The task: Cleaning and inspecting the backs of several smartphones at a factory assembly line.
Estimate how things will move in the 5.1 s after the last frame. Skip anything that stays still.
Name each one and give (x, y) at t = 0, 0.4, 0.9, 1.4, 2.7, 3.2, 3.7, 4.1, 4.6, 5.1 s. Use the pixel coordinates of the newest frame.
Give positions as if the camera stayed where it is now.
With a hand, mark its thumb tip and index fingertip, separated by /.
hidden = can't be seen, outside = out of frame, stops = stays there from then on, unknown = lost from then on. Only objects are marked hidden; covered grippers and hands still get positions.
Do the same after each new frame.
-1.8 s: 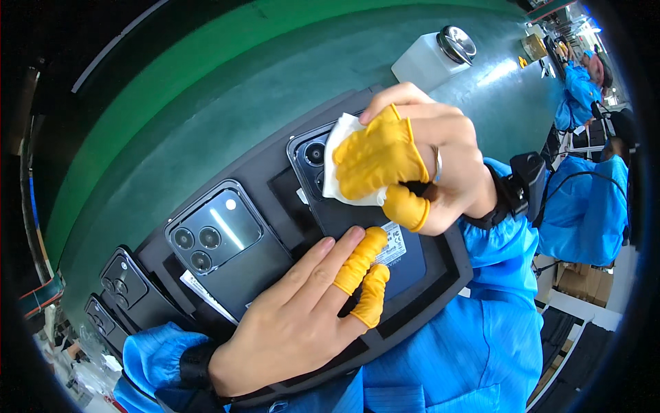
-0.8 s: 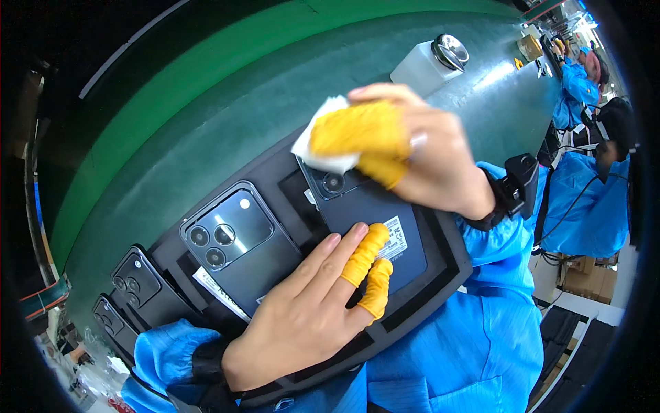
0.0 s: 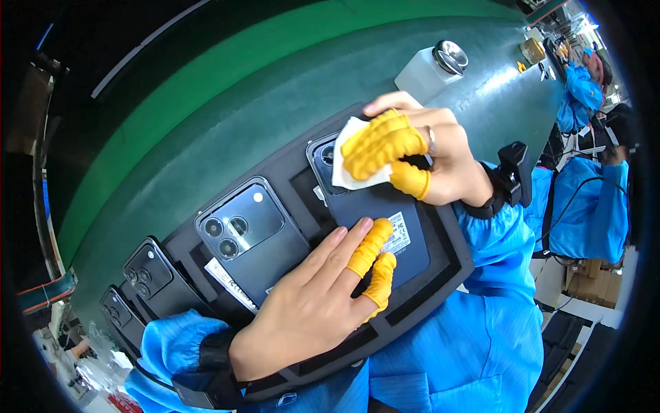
white cleaning cloth: (354, 155) (378, 171) (255, 228) (245, 250) (290, 223) (301, 182) (122, 252) (170, 272) (170, 275) (169, 267)
left hand: (373, 302)/(377, 269) (363, 318)/(367, 273) (314, 338)/(320, 310) (310, 337)/(321, 307) (311, 335)/(317, 306) (305, 346)/(309, 317) (255, 355)/(235, 346) (260, 354)/(243, 353) (265, 360)/(243, 353) (268, 357)/(241, 352)
right hand: (382, 175)/(368, 165) (397, 178)/(380, 156) (314, 233)/(309, 237) (280, 254)/(285, 250) (325, 235)/(304, 236) (316, 174)/(294, 159) (138, 246)/(120, 243) (195, 281)/(173, 279) (191, 283)/(181, 287) (206, 287)/(191, 284)

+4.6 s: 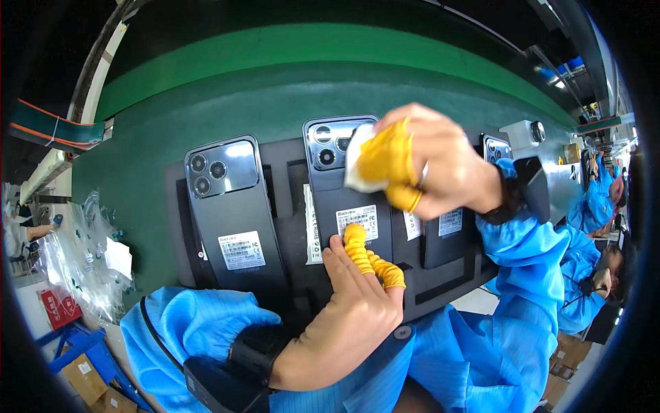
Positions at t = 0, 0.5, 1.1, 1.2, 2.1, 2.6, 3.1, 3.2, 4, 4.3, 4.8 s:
white cleaning cloth: (364, 160) (351, 156) (317, 101) (257, 114) (221, 186) (207, 156) (294, 203) (352, 181) (502, 147) (308, 250) (283, 265)
clear camera protective film: (222, 168) (222, 168) (222, 168) (222, 168) (222, 168) (222, 168) (222, 168) (222, 168) (222, 168) (222, 168) (249, 158)
left hand: (370, 294)/(354, 281) (372, 293)/(354, 278) (299, 298)/(279, 274) (295, 295)/(276, 279) (295, 292)/(273, 301) (296, 291)/(277, 294) (292, 290)/(275, 275) (295, 288)/(275, 278) (203, 189)/(209, 142) (242, 174)/(234, 114) (244, 160)/(236, 122)
right hand: (388, 176)/(379, 174) (379, 191)/(379, 178) (335, 107)/(323, 88) (281, 114)/(261, 98) (262, 199)/(256, 196) (241, 180)/(238, 167) (328, 206)/(310, 191) (388, 187)/(377, 172) (514, 157)/(511, 137) (347, 282)/(333, 269) (312, 307)/(301, 297)

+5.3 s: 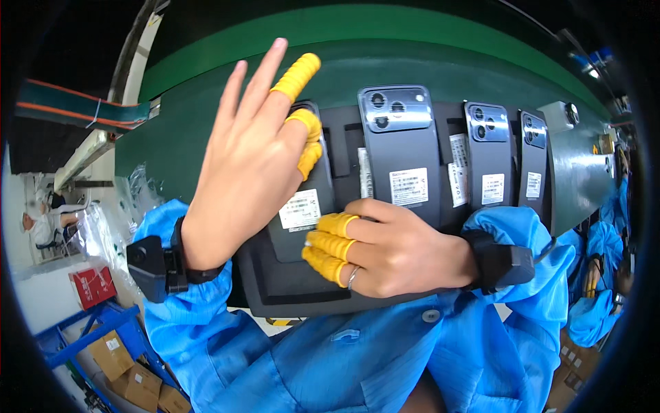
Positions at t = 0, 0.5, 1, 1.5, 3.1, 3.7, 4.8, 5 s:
white cleaning cloth: (312, 243) (313, 248) (313, 253) (324, 245) (395, 180) (393, 179) (386, 202) (390, 177)
left hand: (299, 148)/(296, 133) (280, 127)/(279, 114) (280, 121)/(277, 106) (228, 296)/(226, 269) (399, 97)/(383, 56) (409, 106)/(395, 72) (400, 123)/(399, 108) (402, 118)/(394, 99)
right hand: (344, 273)/(341, 261) (335, 262)/(314, 248) (342, 260)/(321, 248) (356, 248)/(336, 235) (418, 220)/(415, 206) (416, 221)/(415, 213) (416, 222)/(409, 205) (414, 216)/(412, 208)

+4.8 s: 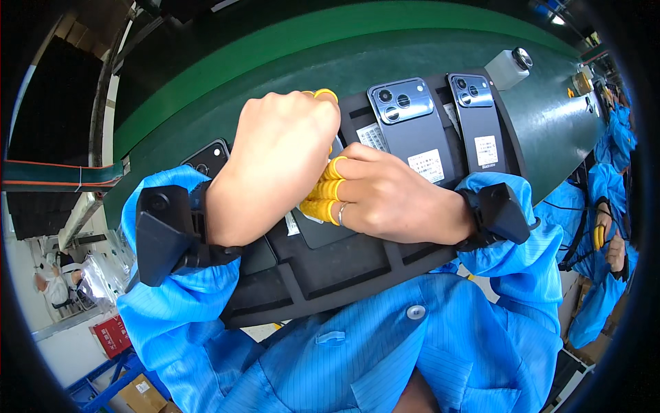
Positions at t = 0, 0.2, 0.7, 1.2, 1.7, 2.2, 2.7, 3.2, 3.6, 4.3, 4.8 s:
white cleaning cloth: (312, 210) (309, 186) (312, 186) (318, 185) (322, 193) (358, 164) (411, 158) stops
clear camera protective film: hidden hidden (304, 120) (224, 88) (108, 115) (125, 114) hidden hidden hidden hidden hidden
left hand: (309, 133)/(305, 119) (312, 127)/(301, 112) (312, 115)/(294, 92) (212, 80)/(207, 63) (69, 147)/(72, 114) (81, 118)/(117, 85) (387, 74)/(384, 62) (411, 70)/(401, 56) (400, 59)/(420, 67) (399, 57)/(418, 63) (423, 87)/(399, 47)
right hand: (348, 223)/(336, 208) (344, 217)/(339, 210) (342, 219)/(340, 211) (351, 223)/(348, 213) (356, 230)/(348, 218) (400, 193)/(383, 172) (433, 199)/(428, 185) (422, 201)/(422, 195) (425, 205)/(417, 190) (425, 204)/(419, 190) (424, 202)/(422, 194)

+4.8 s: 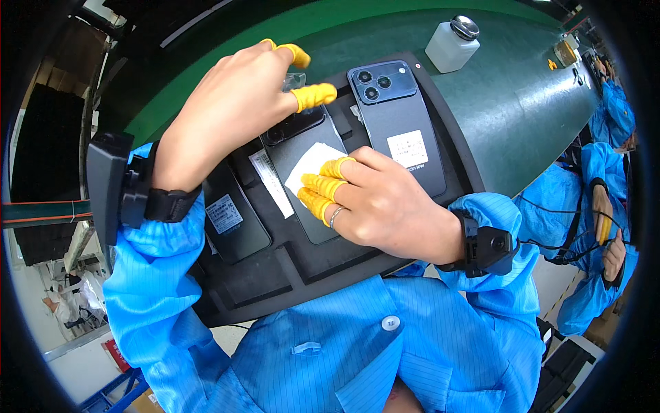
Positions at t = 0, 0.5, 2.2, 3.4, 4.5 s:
white cleaning cloth: (313, 171) (317, 170) (317, 172) (347, 182) (375, 62)
clear camera protective film: (294, 119) (314, 100) (322, 107) (144, 179) (294, 264)
left hand: (320, 93)/(294, 56) (318, 115)/(291, 88) (303, 115)/(298, 97) (136, 137)/(137, 103) (290, 260)/(297, 241)
right hand: (335, 218)/(332, 210) (342, 219)/(338, 207) (343, 218)/(345, 211) (378, 177)/(366, 167) (389, 62)/(376, 42)

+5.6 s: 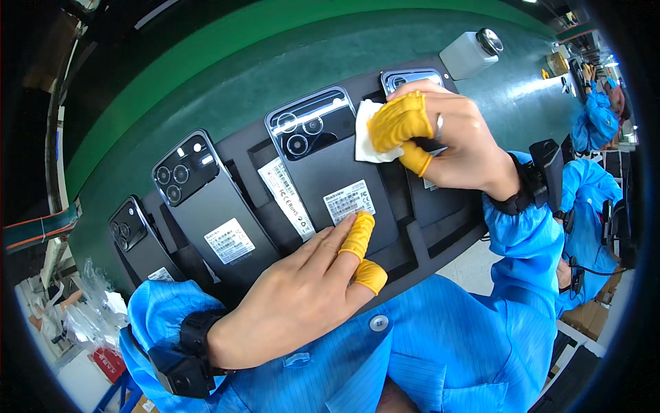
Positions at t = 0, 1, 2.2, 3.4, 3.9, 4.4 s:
white cleaning cloth: (373, 132) (345, 143) (492, 163) (514, 128) (521, 140) (514, 129)
left hand: (355, 282)/(351, 261) (348, 292)/(347, 267) (128, 327)/(119, 307) (106, 341)/(105, 329) (112, 328)/(111, 335) (126, 338)/(118, 337)
right hand: (398, 140)/(393, 136) (368, 164)/(373, 157) (502, 178)/(507, 168) (528, 141)/(527, 127) (533, 154)/(535, 140) (525, 141)/(528, 129)

